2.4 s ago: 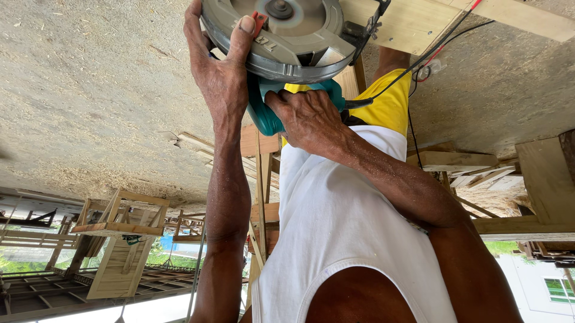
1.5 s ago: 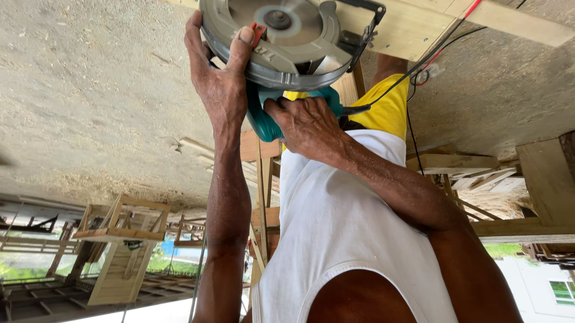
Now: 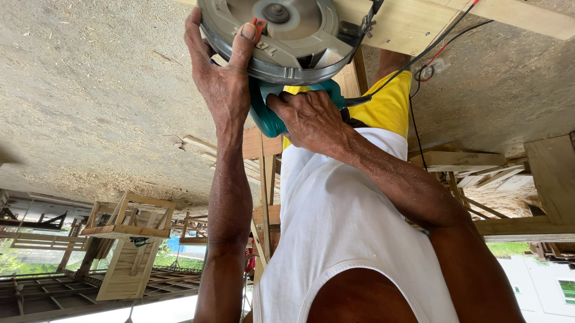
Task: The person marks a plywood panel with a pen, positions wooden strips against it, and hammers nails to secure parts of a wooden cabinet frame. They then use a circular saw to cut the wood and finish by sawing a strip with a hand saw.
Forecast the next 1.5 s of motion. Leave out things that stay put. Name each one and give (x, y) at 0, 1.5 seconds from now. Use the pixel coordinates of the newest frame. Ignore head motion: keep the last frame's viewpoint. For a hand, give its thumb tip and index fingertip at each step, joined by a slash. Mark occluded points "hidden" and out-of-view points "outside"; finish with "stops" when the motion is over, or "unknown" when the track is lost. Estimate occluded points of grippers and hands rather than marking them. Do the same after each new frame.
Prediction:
teal circular saw: (282, 51) (321, 110)
left hand: (252, 38)/(199, 8) (221, 78)/(214, 59)
right hand: (285, 133)/(275, 106) (317, 185)/(320, 150)

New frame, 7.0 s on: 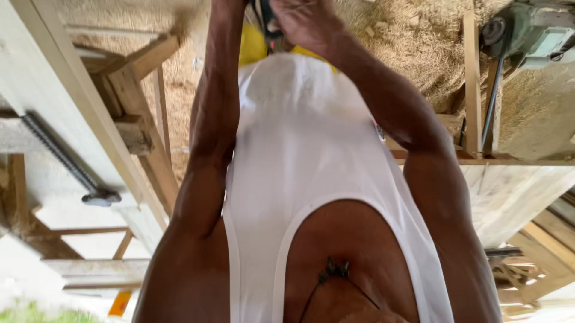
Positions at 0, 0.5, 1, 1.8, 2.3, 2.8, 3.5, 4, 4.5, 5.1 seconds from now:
teal circular saw: (268, 18) outside outside hidden hidden hidden hidden hidden hidden hidden
right hand: (288, 32)/(271, 8) outside unknown

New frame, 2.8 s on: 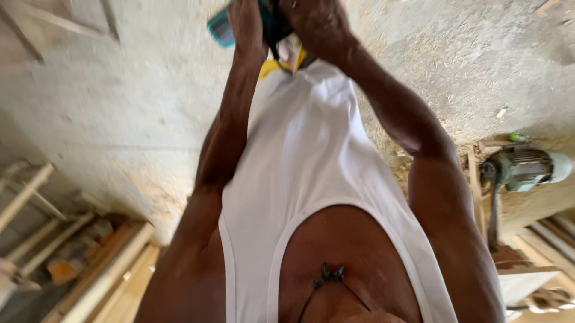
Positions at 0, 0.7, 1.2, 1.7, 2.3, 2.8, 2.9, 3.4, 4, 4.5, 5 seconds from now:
teal circular saw: (268, 20) outside outside outside outside outside outside hidden hidden hidden hidden
left hand: outside/(268, 5) outside outside outside outside outside outside outside outside (396, 2)/outside (431, 135)/(430, 135)
right hand: (289, 17)/(285, 4) outside outside unknown

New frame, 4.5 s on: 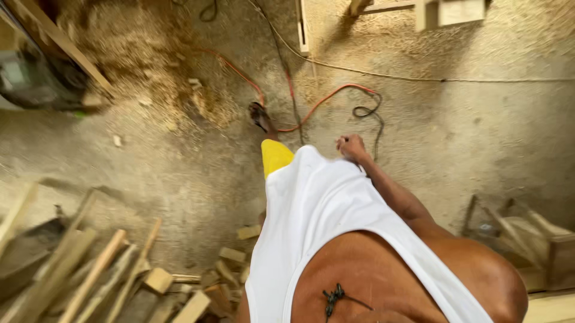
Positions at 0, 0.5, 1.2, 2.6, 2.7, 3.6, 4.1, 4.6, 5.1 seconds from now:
left hand: (269, 196)/(269, 196) (168, 79)/(168, 75) outside outside outside outside outside outside outside
right hand: (334, 142)/(334, 149) (275, 65)/(277, 75) outside unknown

